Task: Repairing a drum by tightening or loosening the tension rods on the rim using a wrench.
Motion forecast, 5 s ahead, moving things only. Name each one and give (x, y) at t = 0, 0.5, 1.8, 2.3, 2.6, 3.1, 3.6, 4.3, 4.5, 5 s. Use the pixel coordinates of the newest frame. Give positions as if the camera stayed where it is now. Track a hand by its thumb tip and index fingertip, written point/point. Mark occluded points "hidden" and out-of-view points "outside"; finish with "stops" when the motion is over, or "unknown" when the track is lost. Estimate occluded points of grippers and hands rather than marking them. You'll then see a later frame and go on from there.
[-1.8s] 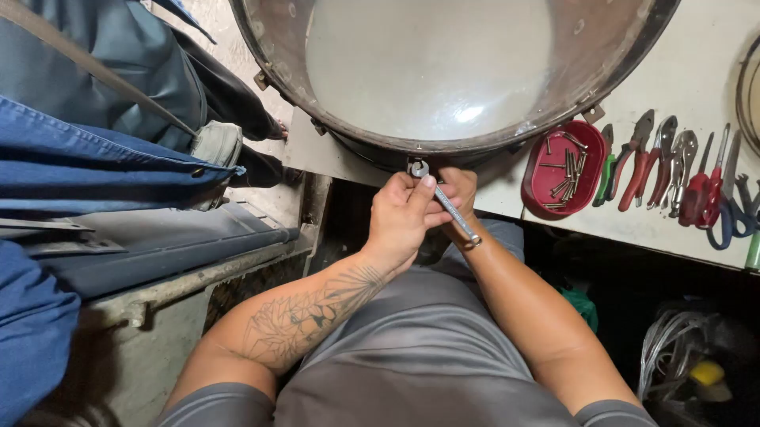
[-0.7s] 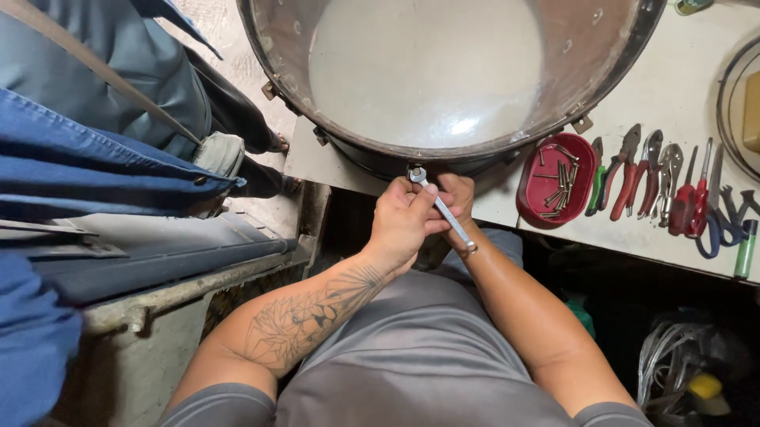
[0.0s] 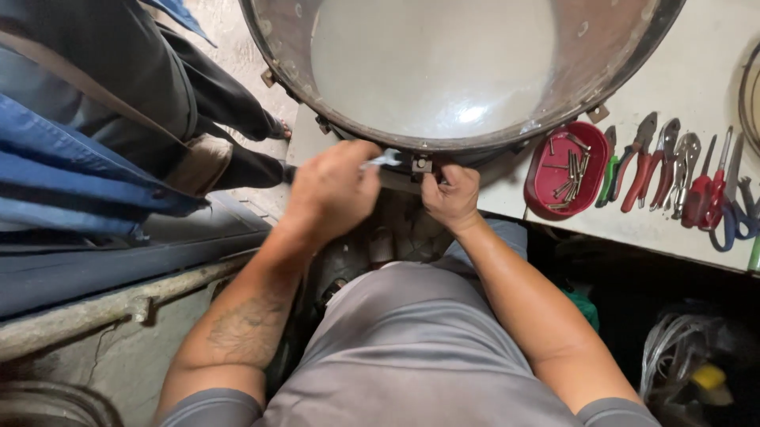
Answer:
silver combination wrench: (370, 164) (347, 223) (463, 189) (401, 167) (386, 165) (439, 206) (385, 158) (454, 203) stops
left hand: (375, 172)/(379, 156) (339, 229)/(336, 230) (444, 168)/(444, 174) (395, 170)/(401, 162) (387, 173)/(388, 163) (433, 180)/(435, 183) (389, 170)/(388, 166) (438, 176)/(441, 180) stops
right hand: (430, 171)/(441, 186) (433, 172)/(442, 183) (426, 170)/(443, 183) (427, 169)/(437, 181) (427, 170)/(440, 183) (427, 173)/(440, 186) (427, 168)/(444, 188) (418, 164)/(417, 175) (420, 167)/(422, 180) (427, 175)/(440, 192)

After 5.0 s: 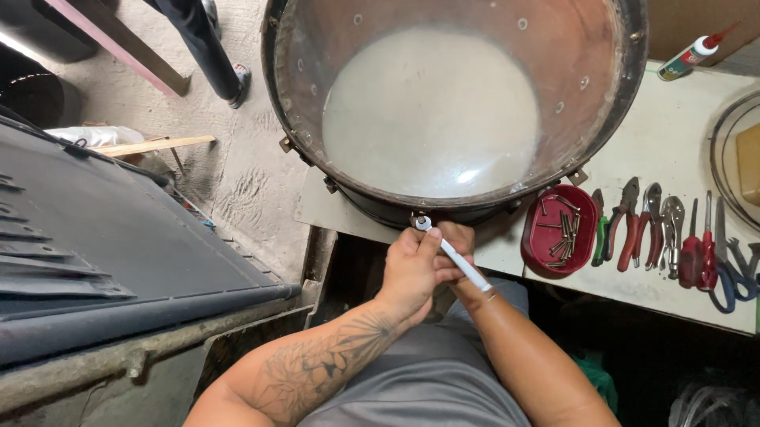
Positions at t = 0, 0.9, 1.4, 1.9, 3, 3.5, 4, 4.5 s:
silver combination wrench: (455, 256) (282, 179) (282, 173) (292, 170) (383, 247) (445, 261) (460, 246) (402, 227)
left hand: (437, 231)/(440, 236) (307, 168)/(309, 179) (317, 160)/(303, 153) (338, 164)/(317, 157) (390, 250)/(395, 240) (434, 237)/(435, 240) (436, 225)/(439, 231) (401, 233)/(402, 226)
right hand: (429, 233)/(442, 249) (431, 224)/(431, 229) (423, 221)/(426, 225) (424, 223)/(426, 227) (424, 226)/(429, 235) (432, 230)/(441, 243) (428, 239)/(444, 242) (426, 227)/(432, 239)

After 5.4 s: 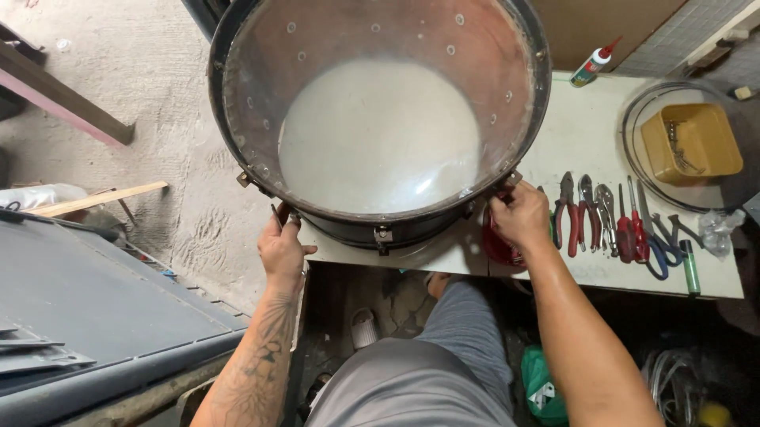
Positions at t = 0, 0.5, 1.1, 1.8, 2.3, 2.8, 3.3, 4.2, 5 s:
silver combination wrench: (277, 216) hidden hidden hidden (248, 270) (335, 298) (386, 307) (382, 259) (402, 254)
large black drum with clear head: (380, 104) (382, 121) (386, 108) (373, 114) (386, 117) stops
steel tension rod: hidden hidden hidden hidden hidden (520, 218) (396, 265) (398, 229) (408, 229)
left hand: (293, 222)/(288, 205) (249, 203)/(255, 193) (233, 122)/(243, 125) (221, 151)/(228, 151) (268, 268)/(263, 264) (354, 300)/(360, 284) (398, 285)/(403, 282) (399, 230)/(400, 227) (409, 226)/(414, 224)
right hand: (495, 198)/(496, 194) (446, 260)/(454, 261) (395, 239)/(419, 247) (395, 244)/(417, 245) (514, 227)/(514, 219) (510, 223)/(514, 221) (401, 266)/(401, 271) (398, 233)/(408, 241) (404, 233)/(415, 246)

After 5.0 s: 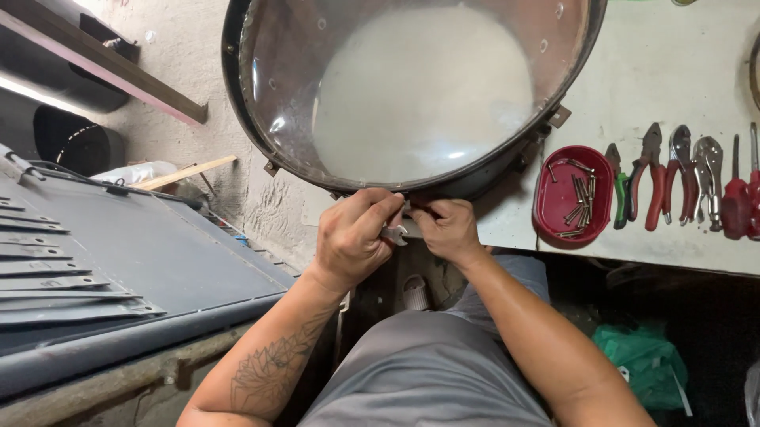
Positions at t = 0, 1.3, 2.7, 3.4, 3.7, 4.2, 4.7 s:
silver combination wrench: (388, 234) (405, 225) (394, 240) (346, 235) (379, 227) (378, 213) (359, 229)
left hand: (398, 203)/(402, 201) (405, 203)/(408, 204) (395, 217)/(403, 208) (366, 237)/(360, 229) (390, 221)/(383, 219) (396, 219)/(385, 225) (358, 227)/(368, 225)
right hand: (413, 207)/(425, 222) (417, 207)/(427, 218) (415, 207)/(428, 221) (402, 184)/(408, 216) (401, 176)/(411, 208) (407, 182)/(422, 213) (411, 214)/(413, 207)

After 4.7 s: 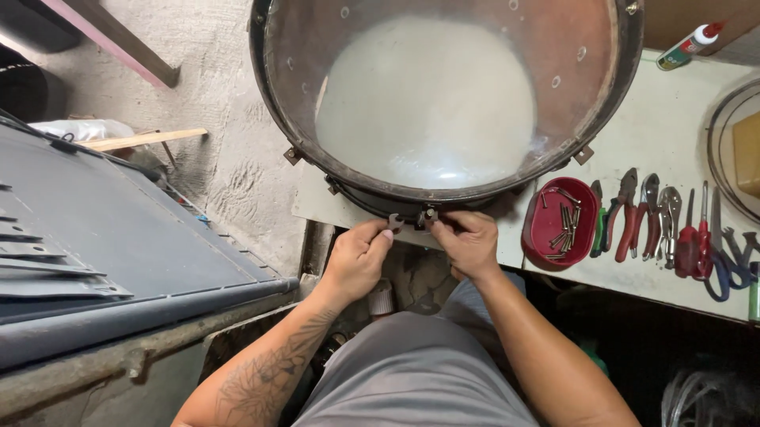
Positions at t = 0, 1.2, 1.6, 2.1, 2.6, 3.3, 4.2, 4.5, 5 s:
silver combination wrench: (387, 231) (380, 250) (381, 229) (410, 219) stops
left hand: (389, 229)/(394, 228) (386, 238)/(387, 238) (403, 225)/(399, 207) (435, 214)/(429, 193) (439, 210)/(429, 195) (438, 210)/(430, 194) (428, 210)/(435, 198) (439, 212)/(434, 197) (439, 217)/(429, 196)

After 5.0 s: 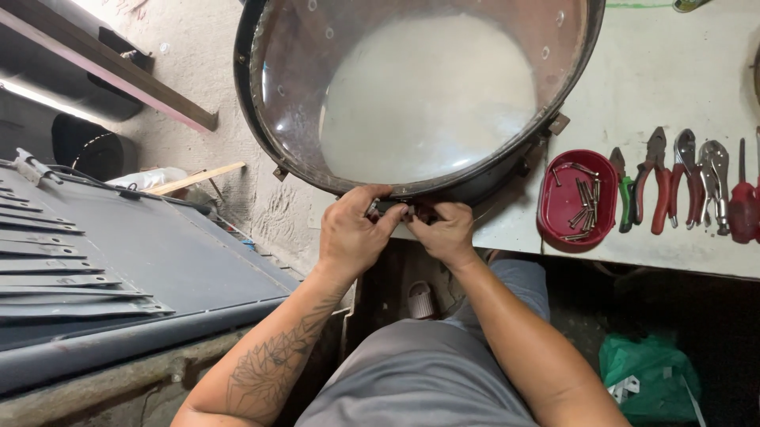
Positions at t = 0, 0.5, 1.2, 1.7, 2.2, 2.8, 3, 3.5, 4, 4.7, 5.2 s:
silver combination wrench: (373, 210) (372, 209) (375, 211) (413, 250) (431, 248) (392, 217) (366, 212) (422, 249) (440, 238) (385, 221) (410, 251)
left hand: (402, 207)/(389, 189) (400, 204)/(392, 189) (395, 205)/(389, 189) (415, 226)/(417, 225) (413, 215)/(419, 218) (396, 216)/(395, 213) (375, 217)/(374, 210) (414, 223)/(416, 221) (422, 213)/(423, 217) (396, 219)/(393, 213) (413, 227)/(414, 226)
right hand: (412, 208)/(416, 214) (419, 211)/(414, 210) (422, 211)/(422, 216) (426, 212)/(428, 220) (422, 209)/(429, 220) (428, 211)/(430, 218) stops

